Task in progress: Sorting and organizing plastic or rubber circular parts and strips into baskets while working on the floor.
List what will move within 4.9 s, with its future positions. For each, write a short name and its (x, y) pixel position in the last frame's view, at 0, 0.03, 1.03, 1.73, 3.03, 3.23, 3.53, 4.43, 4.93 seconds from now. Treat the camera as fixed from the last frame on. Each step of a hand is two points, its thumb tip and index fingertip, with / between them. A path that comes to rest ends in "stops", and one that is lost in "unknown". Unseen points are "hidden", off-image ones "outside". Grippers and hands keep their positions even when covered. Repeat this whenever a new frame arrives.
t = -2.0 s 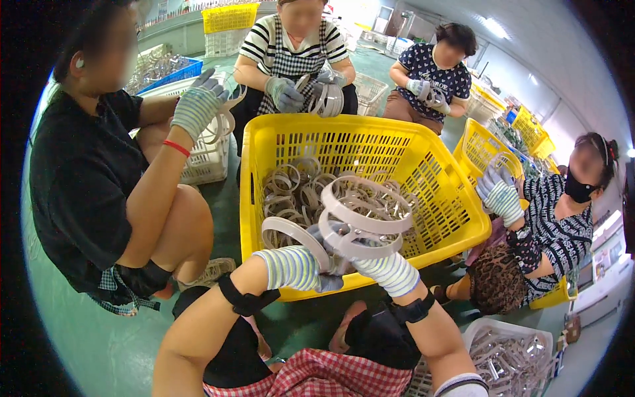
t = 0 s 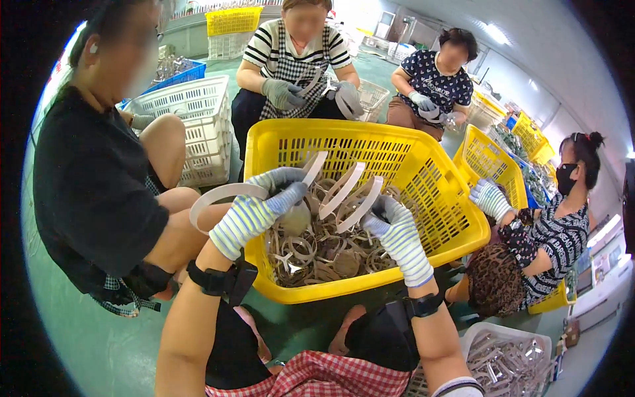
metal rack loaded with beige rings: (352, 198) (353, 198) (358, 193) (360, 191) (366, 187) (365, 187) (360, 186) (363, 188) (346, 191)
beige plastic ring: (311, 174) (310, 172) (325, 161) (329, 158) (328, 152) (326, 152) (328, 153) (345, 155) (321, 166)
left hand: (301, 183)/(307, 183) (301, 182)/(307, 180) (309, 188)/(315, 166) (307, 184)/(311, 164) (294, 174)/(300, 158) (300, 174)/(300, 159) (307, 184)/(308, 164) (289, 161)/(298, 153) (296, 170)/(302, 168)
right hand: (361, 218)/(365, 210) (362, 218)/(366, 210) (372, 210)/(370, 200) (373, 208)/(370, 201) (377, 205)/(375, 195) (379, 204)/(372, 194) (373, 202)/(367, 196) (379, 203)/(365, 209) (365, 208)/(357, 209)

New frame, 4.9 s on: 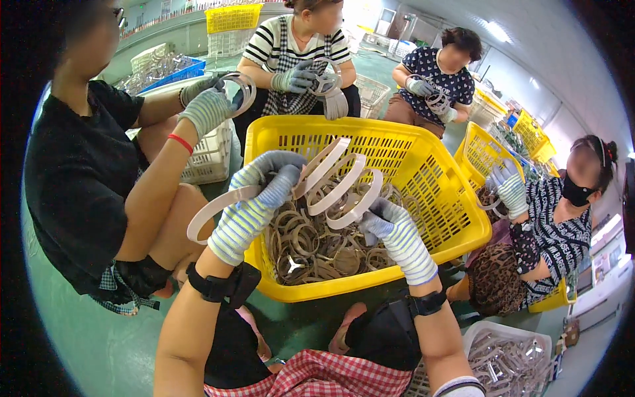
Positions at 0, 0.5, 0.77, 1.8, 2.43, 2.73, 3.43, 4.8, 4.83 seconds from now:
metal rack loaded with beige rings: (347, 193) (345, 192) (367, 162) outside hidden hidden hidden hidden hidden
beige plastic ring: (321, 168) (325, 160) (353, 135) hidden hidden hidden hidden hidden hidden
beige plastic ring: (223, 213) (220, 207) (192, 190) hidden hidden (231, 197) (239, 214) (252, 214) (253, 213)
left hand: (295, 173)/(302, 170) (289, 165)/(296, 157) (246, 164)/(255, 150) (284, 167)/(289, 149) (310, 180)/(323, 168) (292, 169)/(298, 161) (300, 176)/(309, 169) (304, 182)/(305, 182) (302, 176)/(304, 177)
right hand: (367, 211)/(358, 211) (371, 214)/(357, 225) (383, 195)/(367, 206) outside outside (585, 344)/(583, 335) (320, 183)/(323, 184) (390, 184)/(386, 184) (394, 189)/(387, 191)

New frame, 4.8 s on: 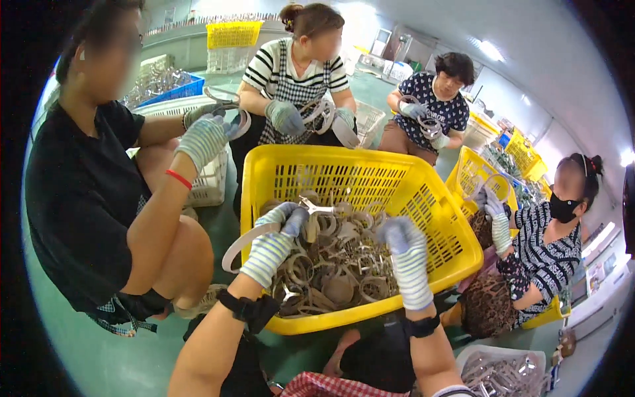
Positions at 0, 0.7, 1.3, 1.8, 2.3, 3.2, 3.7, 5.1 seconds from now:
beige plastic ring: (251, 247) (264, 259) (247, 245) (249, 243) (236, 236) (306, 269) (350, 241) (331, 212)
three-pronged metal rack: (316, 208) (361, 230) (359, 229) (368, 235) (376, 230) (351, 247) (390, 235) (368, 233)
left hand: (300, 212)/(301, 212) (327, 218)/(337, 219) (303, 203)/(316, 210) (298, 208)/(307, 217) (281, 189)/(298, 203) (353, 312)/(341, 320) (328, 267)/(334, 257) (311, 246)/(309, 219)
right hand: (388, 227)/(381, 228) (367, 227)/(362, 238) (348, 237)/(345, 233) (353, 245)/(351, 238) (373, 231)/(364, 240) (332, 263)/(328, 248) (382, 228)/(380, 219) (362, 246)/(360, 241)

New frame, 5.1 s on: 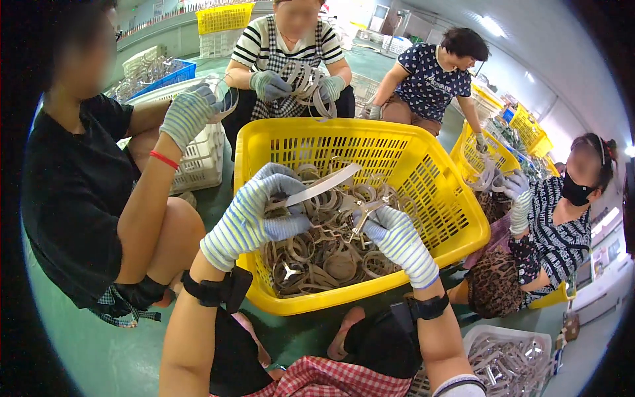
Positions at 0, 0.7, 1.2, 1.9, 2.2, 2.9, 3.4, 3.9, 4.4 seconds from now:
beige plastic ring: (323, 186) (349, 172) (339, 191) (342, 180) (332, 191) (343, 186) (349, 191) (410, 169) (450, 178)
three-pronged metal rack: (367, 208) (367, 206) (351, 218) (352, 203) (345, 209) (348, 204) (355, 205) (406, 180) (452, 178)
left hand: (303, 223)/(300, 194) (325, 220)/(317, 168) (340, 235)/(335, 203) (331, 222)/(311, 176) (329, 224)/(315, 193) (316, 218)/(310, 182) (310, 210)/(305, 204) (325, 212)/(324, 207) (326, 266)/(332, 263)
right hand: (360, 223)/(359, 216) (356, 218)/(353, 218) (336, 224)/(331, 221) (353, 212)/(342, 232) (344, 211)/(334, 219) (361, 205)/(343, 217) (361, 202)/(345, 215) (404, 184)/(394, 183) (451, 187)/(431, 179)

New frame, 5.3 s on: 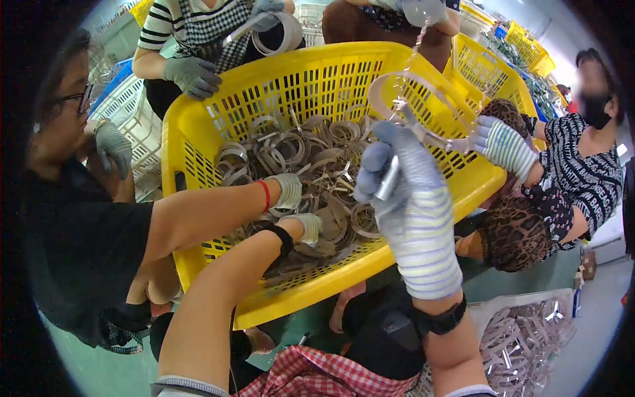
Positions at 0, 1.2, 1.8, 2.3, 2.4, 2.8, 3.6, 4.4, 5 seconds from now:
beige plastic ring: (425, 111) (300, 216) (279, 354) (425, 247) (367, 268) (340, 206) (324, 178) (362, 145) (273, 204)
three-pronged metal rack: (409, 124) (298, 243) (282, 361) (402, 252) (368, 273) (329, 222) (315, 200) (347, 166) (279, 205)
stack of beige plastic rings: hidden (214, 296) (128, 274) outside outside (212, 277) (194, 214) (184, 211) (96, 214)
beige plastic ring: hidden hidden hidden hidden hidden hidden (233, 223) (274, 202) (139, 191)
left hand: (306, 236)/(308, 236) (188, 264)/(141, 225) (154, 294)/(179, 261) (125, 364)/(180, 355) outside (255, 328)/(272, 303) (216, 237)/(233, 209) (240, 254)/(234, 230) (119, 218)/(138, 188)
right hand: (406, 133)/(382, 133) (258, 279)/(248, 238) (281, 364)/(228, 308) (345, 284)/(330, 236) (344, 288)/(319, 238) (297, 237)/(288, 198) (283, 196)/(284, 164) (337, 150)/(313, 151) (288, 228)/(284, 193)

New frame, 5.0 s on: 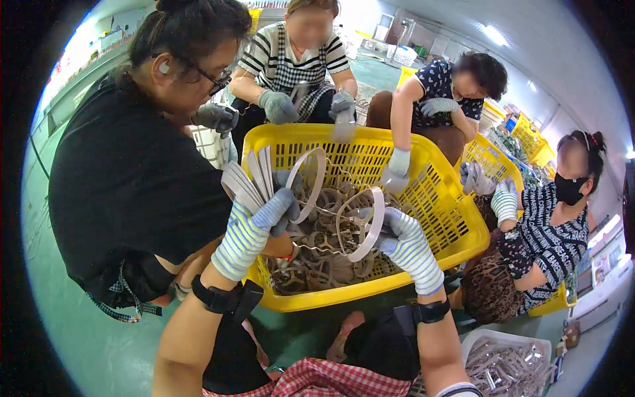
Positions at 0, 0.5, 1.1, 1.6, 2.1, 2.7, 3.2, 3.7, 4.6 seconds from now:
beige plastic ring: (362, 223) (378, 219) (394, 208) (386, 198) (377, 205) (370, 209) (391, 193) stops
three-pronged metal rack: (365, 224) (383, 221) (399, 212) (390, 205) (381, 215) (373, 217) (393, 206) stops
stack of beige plastic rings: (250, 181) (281, 191) (281, 190) (261, 190) (276, 195) (265, 192) (274, 197) (318, 222) (296, 214)
beige plastic ring: (306, 185) (341, 196) (353, 184) (373, 171) (366, 181) (358, 180) (390, 169) (391, 171) (396, 174)
left hand: (288, 192)/(293, 182) (319, 221)/(320, 202) (330, 219)/(331, 196) (316, 208)/(310, 172) (325, 217)/(329, 192) (315, 208)/(309, 175) (330, 225)/(326, 198) (347, 259)/(353, 229) (341, 244)/(355, 227)
right hand: (368, 237)/(368, 219) (390, 233)/(386, 217) (401, 222)/(401, 206) (394, 211)/(385, 217) (385, 216)/(374, 220) (383, 220)/(359, 230) (389, 211)/(380, 219) (376, 220)/(370, 218) (379, 211)/(373, 207)

